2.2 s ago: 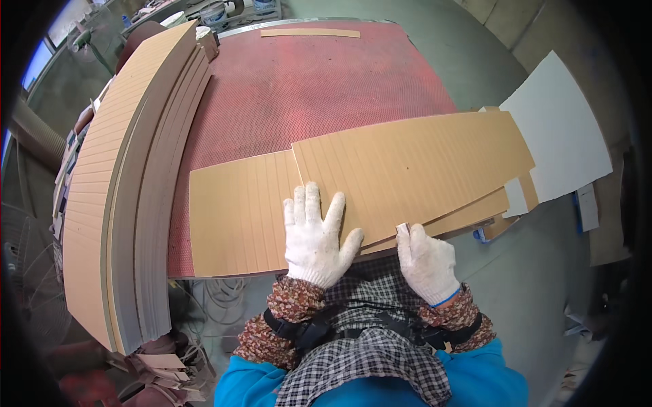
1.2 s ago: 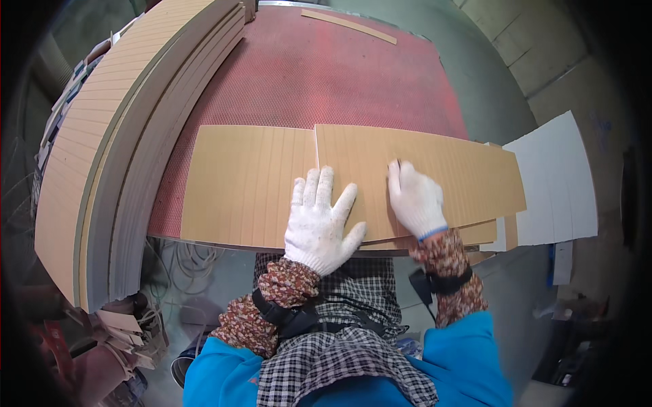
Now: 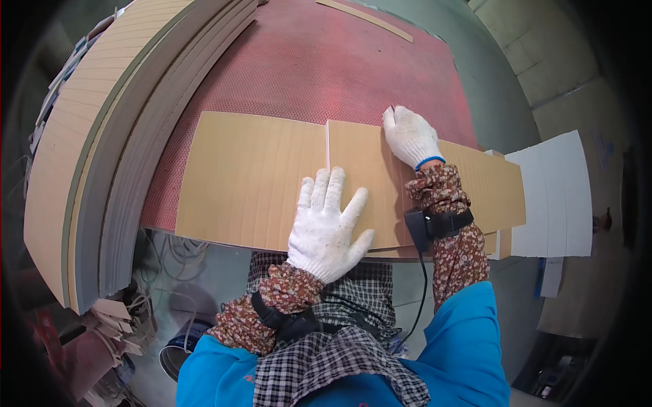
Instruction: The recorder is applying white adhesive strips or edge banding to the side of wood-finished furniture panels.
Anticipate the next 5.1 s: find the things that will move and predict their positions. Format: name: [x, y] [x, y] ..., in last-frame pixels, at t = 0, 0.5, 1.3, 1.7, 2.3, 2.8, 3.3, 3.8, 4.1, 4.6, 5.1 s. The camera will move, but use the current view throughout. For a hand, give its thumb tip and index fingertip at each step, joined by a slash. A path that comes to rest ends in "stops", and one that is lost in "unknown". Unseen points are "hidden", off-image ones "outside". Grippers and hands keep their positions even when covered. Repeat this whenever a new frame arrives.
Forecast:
small white folded sanding pad: [390, 109] [402, 227] [394, 242] [392, 155] [391, 165] [386, 247] [385, 179] [376, 110] [385, 196] [381, 244] [381, 165]
left hand: [365, 232]/[361, 190] [366, 229]/[360, 187] [356, 222]/[356, 187] [357, 226]/[356, 188] [357, 221]/[355, 187] [348, 214]/[350, 187] [347, 219]/[349, 189] [344, 217]/[350, 188] [347, 214]/[351, 187] [346, 217]/[346, 189] [347, 221]/[349, 190]
right hand: [387, 113]/[395, 121] [398, 234]/[405, 246] [391, 246]/[399, 258] [387, 166]/[395, 168] [386, 174]/[396, 185] [383, 251]/[390, 264] [380, 188]/[389, 194] [374, 115]/[383, 124] [380, 205]/[390, 215] [377, 248]/[387, 260] [376, 174]/[387, 181]

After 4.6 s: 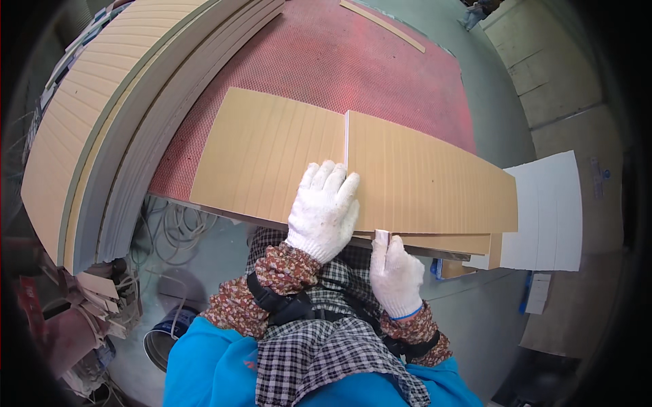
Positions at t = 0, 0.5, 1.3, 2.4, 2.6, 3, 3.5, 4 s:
small white folded sanding pad: [382, 235] [387, 161] [386, 189] [380, 122] [376, 98] [380, 162] [370, 230] [371, 196]
left hand: [351, 205]/[355, 177] [353, 209]/[357, 179] [352, 204]/[357, 178] [352, 206]/[356, 184] [351, 207]/[355, 185] [351, 204]/[355, 184] [351, 203]/[353, 186] [350, 205]/[353, 190]
right hand: [379, 238]/[386, 251] [382, 168]/[391, 177] [381, 195]/[390, 206] [377, 130]/[384, 136] [373, 103]/[381, 108] [375, 168]/[385, 180] [365, 236]/[374, 248] [366, 203]/[376, 211]

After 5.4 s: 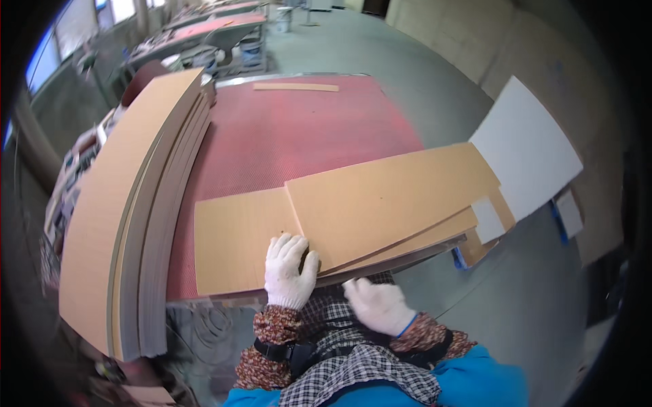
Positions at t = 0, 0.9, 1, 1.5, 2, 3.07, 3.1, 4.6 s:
small white folded sanding pad: [348, 284] [463, 194] [466, 193] [450, 164] [404, 157] [467, 221] [466, 221] [475, 230]
grooved tan wood panel: [405, 199] [386, 199] [385, 200] [361, 168] [327, 151] [326, 145] stops
left hand: [313, 255]/[309, 244] [299, 243]/[280, 237] [295, 233]/[278, 233] [261, 192]/[258, 205] [216, 163]/[214, 174] [340, 185]/[322, 188] [342, 183]/[322, 188] [356, 178]/[341, 182]
right hand: [351, 290]/[359, 286] [468, 186]/[462, 188] [470, 186]/[464, 189] [453, 156]/[449, 162] [404, 151]/[399, 157] [471, 216]/[465, 225] [470, 216]/[463, 224] [477, 228]/[480, 240]

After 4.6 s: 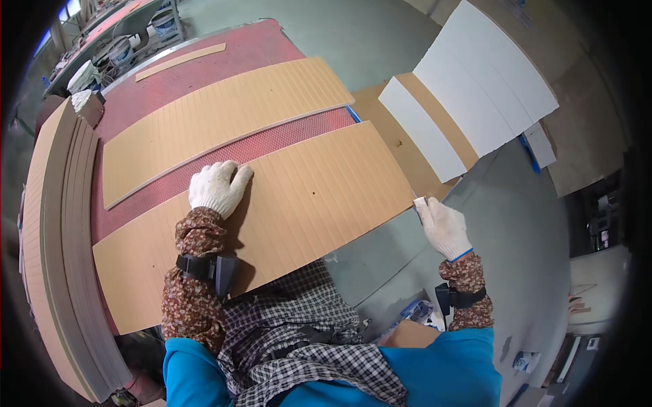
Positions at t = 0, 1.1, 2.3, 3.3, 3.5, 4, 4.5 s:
small white folded sanding pad: [420, 202] [386, 141] [417, 212] [379, 134] [372, 122] [417, 207] [415, 221]
left hand: [248, 168]/[237, 173] [250, 167]/[243, 157] unknown
right hand: [421, 202]/[428, 214] [387, 141]/[396, 149] [419, 212]/[425, 221] [380, 136]/[389, 142] [372, 120]/[381, 127] [415, 207]/[423, 212] [414, 224]/[423, 229]

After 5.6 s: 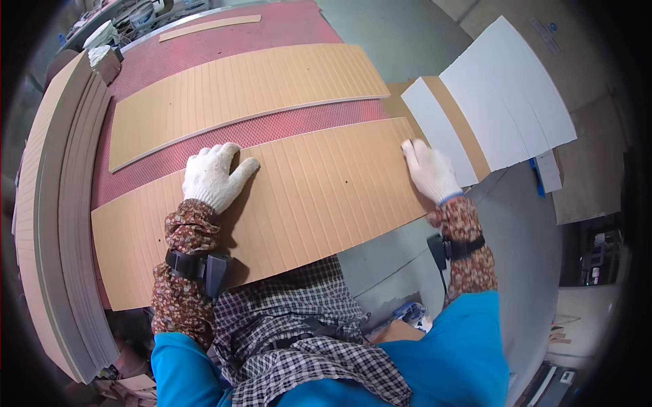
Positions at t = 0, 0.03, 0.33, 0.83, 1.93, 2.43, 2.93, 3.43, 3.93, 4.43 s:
small white folded sanding pad: [406, 144] [410, 153] [428, 227] [424, 211] [420, 196] [418, 220] [387, 135] [388, 131] [415, 228] [404, 198]
right hand: [405, 140]/[413, 150] [409, 153]/[417, 162] [427, 226]/[434, 233] [422, 213]/[430, 222] [420, 200]/[427, 209] [418, 223]/[426, 233] [389, 137]/[397, 147] [387, 134]/[397, 143] [414, 230]/[421, 237] [403, 201]/[412, 208]

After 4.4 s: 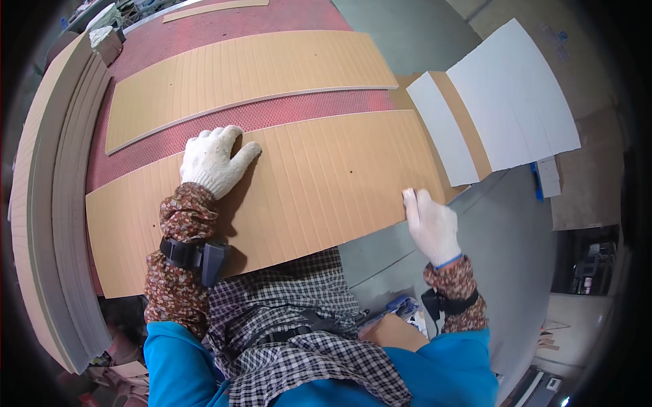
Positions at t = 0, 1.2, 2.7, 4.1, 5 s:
small white folded sanding pad: [409, 192] [412, 228] [392, 155] [361, 96] [394, 229]
right hand: [408, 195]/[416, 203] [411, 229]/[419, 238] [391, 160]/[401, 169] [358, 99]/[367, 104] [394, 233]/[402, 245]

